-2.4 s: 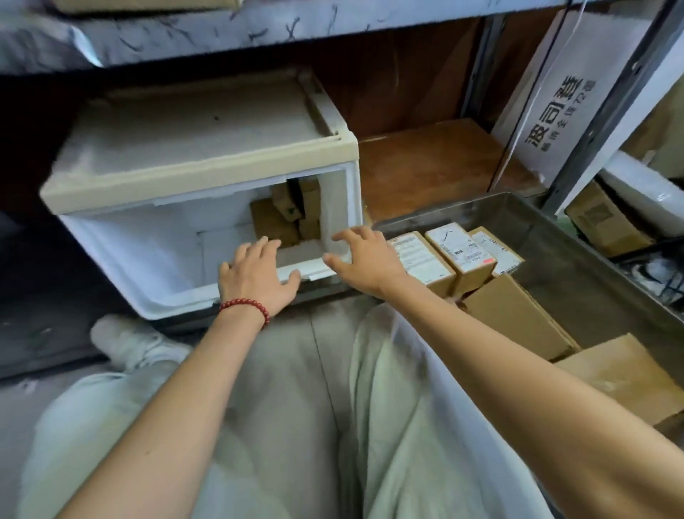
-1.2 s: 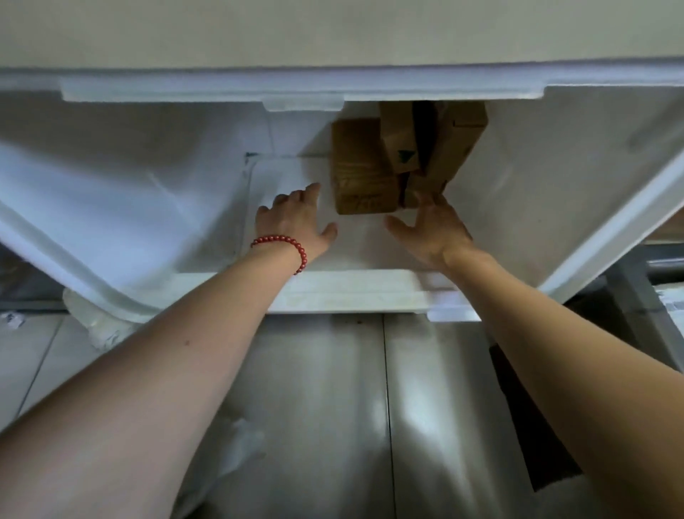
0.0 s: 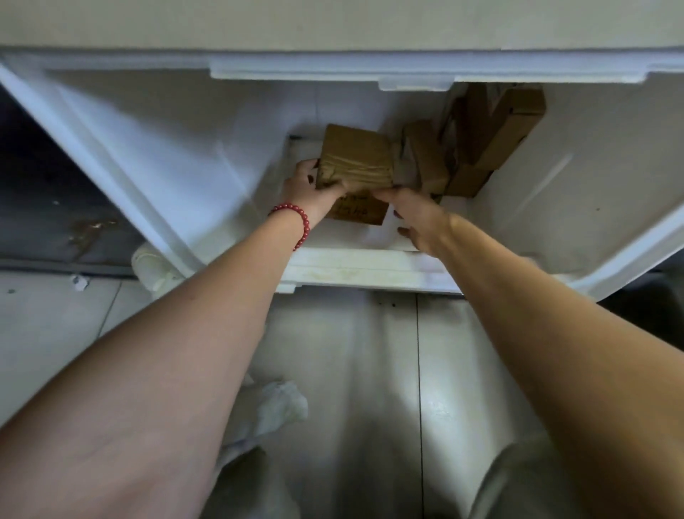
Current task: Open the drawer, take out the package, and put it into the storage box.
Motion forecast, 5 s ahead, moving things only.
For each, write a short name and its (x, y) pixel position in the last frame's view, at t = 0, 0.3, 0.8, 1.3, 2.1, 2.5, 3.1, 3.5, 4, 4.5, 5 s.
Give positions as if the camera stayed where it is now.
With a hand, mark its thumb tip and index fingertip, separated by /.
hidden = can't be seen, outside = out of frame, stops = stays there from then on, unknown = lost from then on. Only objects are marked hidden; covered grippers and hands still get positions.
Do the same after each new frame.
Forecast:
taped brown parcel with handwriting: (356, 172) (350, 162) (370, 316) (411, 414) (396, 415) (381, 376) (395, 350) (563, 290) outside outside outside
left hand: (348, 181)/(323, 161) (332, 167)/(297, 143) (320, 352)/(285, 274) outside/(269, 415) (389, 505)/(270, 336) (296, 392)/(248, 324) (263, 370)/(271, 325) (657, 473)/(435, 322) unknown
right hand: (372, 192)/(385, 189) (386, 171)/(399, 167) (474, 385)/(440, 334) (614, 487)/(540, 429) outside/(539, 434) (541, 450)/(526, 325) (609, 430)/(579, 331) outside unknown

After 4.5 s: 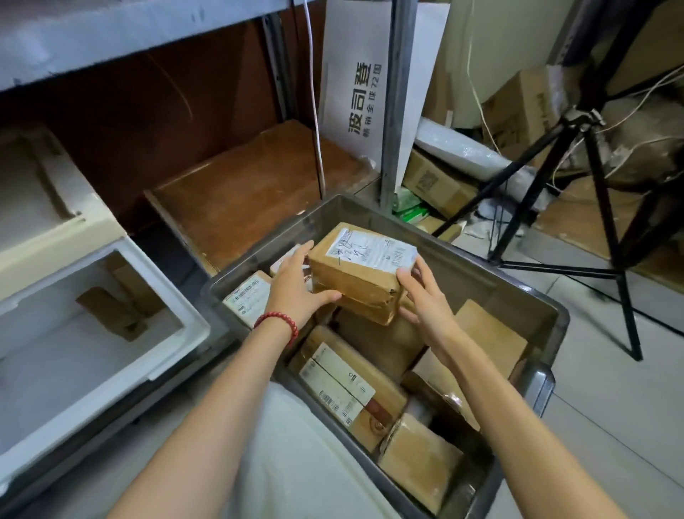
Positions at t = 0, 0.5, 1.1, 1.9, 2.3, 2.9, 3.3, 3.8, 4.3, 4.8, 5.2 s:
taped brown parcel with handwriting: (361, 270) (357, 235) (341, 236) stops
small cardboard box with green logo: (110, 314) (110, 314) (110, 314) (110, 314) (110, 314) (110, 314) (100, 325) (33, 393) (62, 486) (54, 459) (34, 462)
left hand: (342, 290)/(313, 240) (340, 236)/(326, 217) (298, 262)/(280, 241) (11, 410)/outside (25, 387)/outside (56, 377)/(23, 363) (35, 388)/(1, 375) (5, 455)/outside outside outside outside
right hand: (397, 268)/(407, 249) (364, 244)/(389, 226) (336, 259)/(359, 226) (77, 380)/(89, 338) (68, 368)/(94, 328) (88, 336)/(98, 302) (103, 327)/(102, 305) (56, 378)/(49, 363) (93, 442)/(78, 439) (101, 398)/(118, 402) (102, 387)/(104, 392)

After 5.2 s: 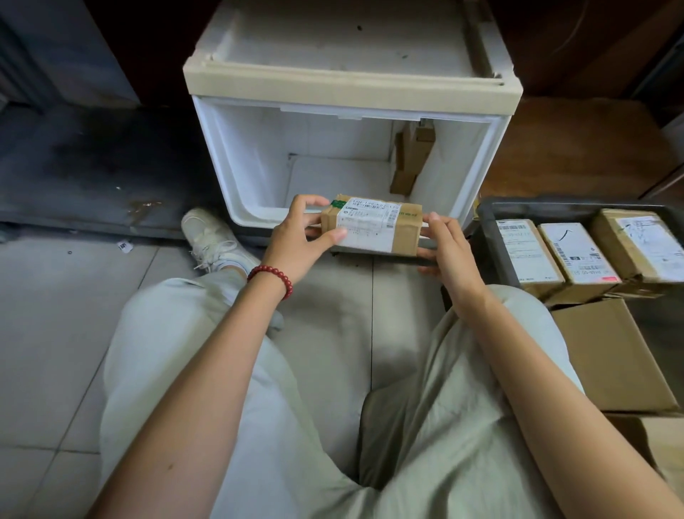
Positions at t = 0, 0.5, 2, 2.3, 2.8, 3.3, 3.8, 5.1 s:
small cardboard box with green logo: (372, 226) (365, 214) (585, 337) (546, 338) (522, 332) (536, 316) (547, 329) (547, 329)
left hand: (343, 233)/(327, 208) (340, 205)/(324, 194) (593, 308)/(590, 284) (570, 283)/(567, 263) (544, 277)/(540, 255) (497, 249)/(489, 225) (378, 201)/(368, 173) (340, 197)/(333, 169)
right hand: (432, 213)/(420, 218) (411, 216)/(400, 222) (649, 344)/(646, 347) (592, 346)/(601, 357) (554, 341)/(556, 349) (551, 293)/(566, 282) (455, 218)/(470, 195) (399, 175)/(419, 139)

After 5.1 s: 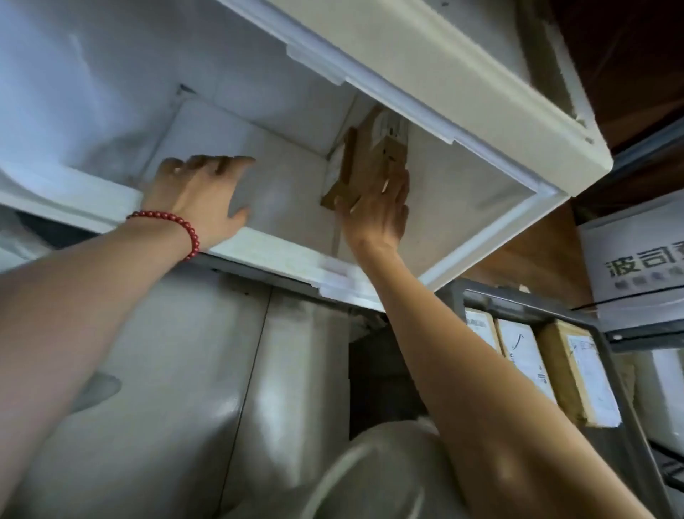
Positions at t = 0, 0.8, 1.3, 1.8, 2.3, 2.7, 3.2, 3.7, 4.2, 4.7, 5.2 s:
flat cardboard box with red-marked barcode label: (379, 153) (359, 150) (345, 229) (380, 281) (336, 293) (320, 312) (298, 304) (317, 309) (538, 363) (517, 367) (480, 325)
left hand: (246, 201)/(246, 148) (281, 172)/(281, 120) (261, 223)/(274, 141) (282, 386)/(261, 257) (287, 362)/(213, 262) (186, 339)/(205, 319) (225, 348)/(155, 267) (331, 388)/(250, 214) (644, 435)/(587, 350) (547, 417)/(535, 368) (515, 386)/(497, 349)
right hand: (346, 194)/(389, 153) (373, 160)/(384, 152) (386, 244)/(419, 225) (492, 402)/(514, 338) (430, 419)/(467, 346) (389, 415)/(444, 373) (395, 459)/(451, 350) (438, 384)/(447, 327) (683, 474)/outside (597, 446)/(630, 425) (551, 388)/(548, 354)

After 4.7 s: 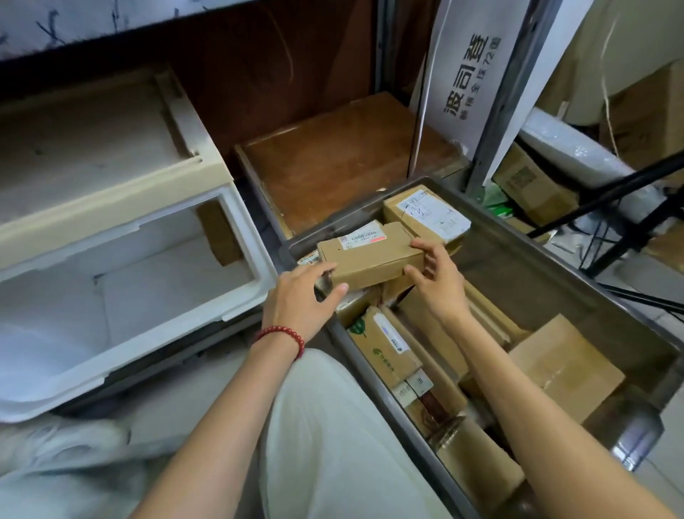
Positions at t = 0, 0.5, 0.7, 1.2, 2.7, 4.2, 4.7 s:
flat cardboard box with red-marked barcode label: (370, 255) (343, 249) (342, 247) (355, 243) stops
flat cardboard box with torn white label: (219, 232) (219, 232) (219, 232) (219, 232) (211, 234) (140, 291) (160, 334)
left hand: (344, 281)/(334, 259) (330, 278)/(318, 265) (332, 281)/(318, 268) (211, 329)/(192, 299) (116, 302)/(93, 273) (94, 350)/(43, 301) (130, 413)/(46, 356)
right hand: (407, 265)/(409, 238) (376, 254)/(368, 235) (377, 260)/(371, 234) (257, 293)/(261, 263) (206, 263)/(215, 236) (158, 321)/(167, 283) (202, 329)/(209, 305)

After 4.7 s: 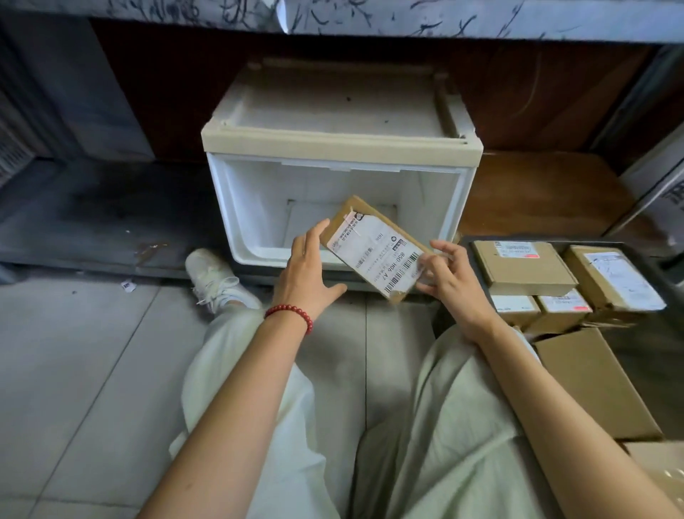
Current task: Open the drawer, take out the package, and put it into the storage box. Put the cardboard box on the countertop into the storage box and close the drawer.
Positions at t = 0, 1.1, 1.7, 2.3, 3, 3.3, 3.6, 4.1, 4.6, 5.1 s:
flat cardboard box with torn white label: (376, 248) (381, 248) (513, 251) (665, 351) (592, 367) (579, 354) (575, 340) (575, 340) (575, 340) hidden
left hand: (345, 286)/(328, 220) (354, 238)/(335, 228) (464, 246)/(435, 228) (598, 325)/(581, 289) (560, 354)/(560, 319) (546, 350)/(544, 321) (546, 336)/(538, 308) (529, 164)/(511, 132) outside outside
right hand: (420, 257)/(427, 244) (422, 240)/(422, 252) (526, 239)/(537, 241) (659, 366)/(665, 367) (565, 378)/(574, 379) (556, 362)/(562, 372) (563, 359)/(577, 360) (599, 194)/(625, 177) outside outside

